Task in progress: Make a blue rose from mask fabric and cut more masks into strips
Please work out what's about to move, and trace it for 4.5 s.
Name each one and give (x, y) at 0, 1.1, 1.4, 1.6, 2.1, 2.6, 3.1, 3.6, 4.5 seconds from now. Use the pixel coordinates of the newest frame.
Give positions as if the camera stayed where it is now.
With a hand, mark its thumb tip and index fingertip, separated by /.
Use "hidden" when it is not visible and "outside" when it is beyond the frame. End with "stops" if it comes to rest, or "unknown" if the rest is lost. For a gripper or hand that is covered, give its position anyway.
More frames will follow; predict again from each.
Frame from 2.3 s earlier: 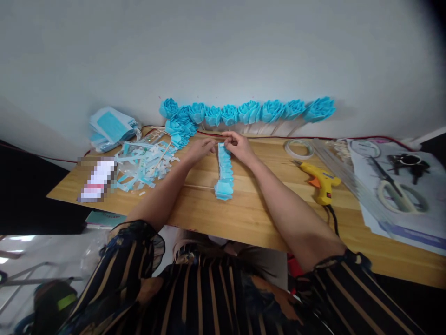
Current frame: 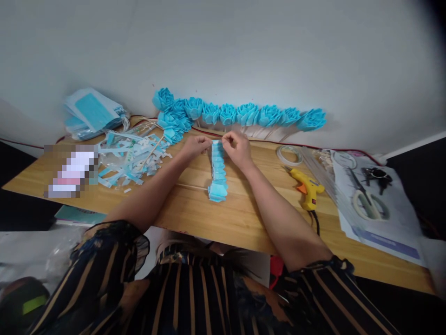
right hand: (223, 140)/(223, 144) (220, 143)/(221, 148) (227, 137)/(225, 132) (221, 143)/(221, 132) (223, 141)/(220, 132) (219, 146)/(217, 135) (222, 143)/(217, 137) (221, 143)/(222, 145) (219, 144)/(220, 148)

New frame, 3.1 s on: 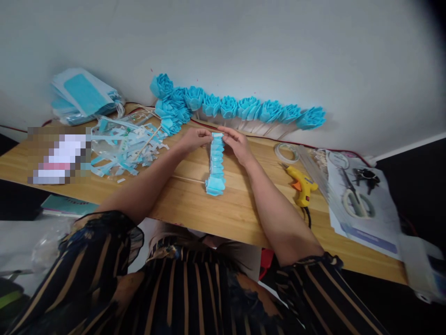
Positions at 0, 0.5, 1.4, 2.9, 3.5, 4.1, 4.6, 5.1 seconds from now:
left hand: (213, 139)/(210, 141) (214, 136)/(211, 139) (213, 137)/(212, 140) (215, 136)/(211, 140) (210, 129)/(208, 135) (214, 137)/(215, 138) stops
right hand: (221, 136)/(217, 130) (220, 136)/(221, 138) (218, 138)/(219, 142) (220, 138)/(219, 126) (221, 136)/(221, 138) (219, 137)/(220, 140) stops

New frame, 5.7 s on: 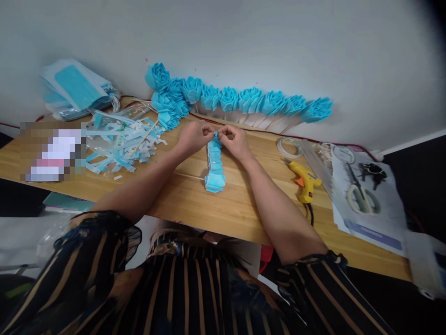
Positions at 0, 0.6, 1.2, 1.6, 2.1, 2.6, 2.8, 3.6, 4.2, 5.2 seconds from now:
right hand: (218, 134)/(218, 137) (224, 129)/(222, 132) (222, 130)/(222, 134) (222, 130)/(220, 133) (219, 130)/(219, 136) (218, 132)/(220, 137) (219, 132)/(220, 137) (219, 130)/(219, 120) (220, 130)/(218, 132) (219, 132)/(218, 135)

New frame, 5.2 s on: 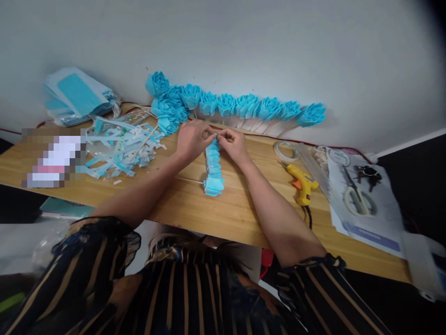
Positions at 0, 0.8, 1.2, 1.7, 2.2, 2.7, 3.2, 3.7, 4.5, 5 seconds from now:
left hand: (212, 136)/(212, 136) (211, 137)/(211, 138) (209, 137)/(211, 139) (206, 127)/(207, 132) (211, 134)/(209, 137) stops

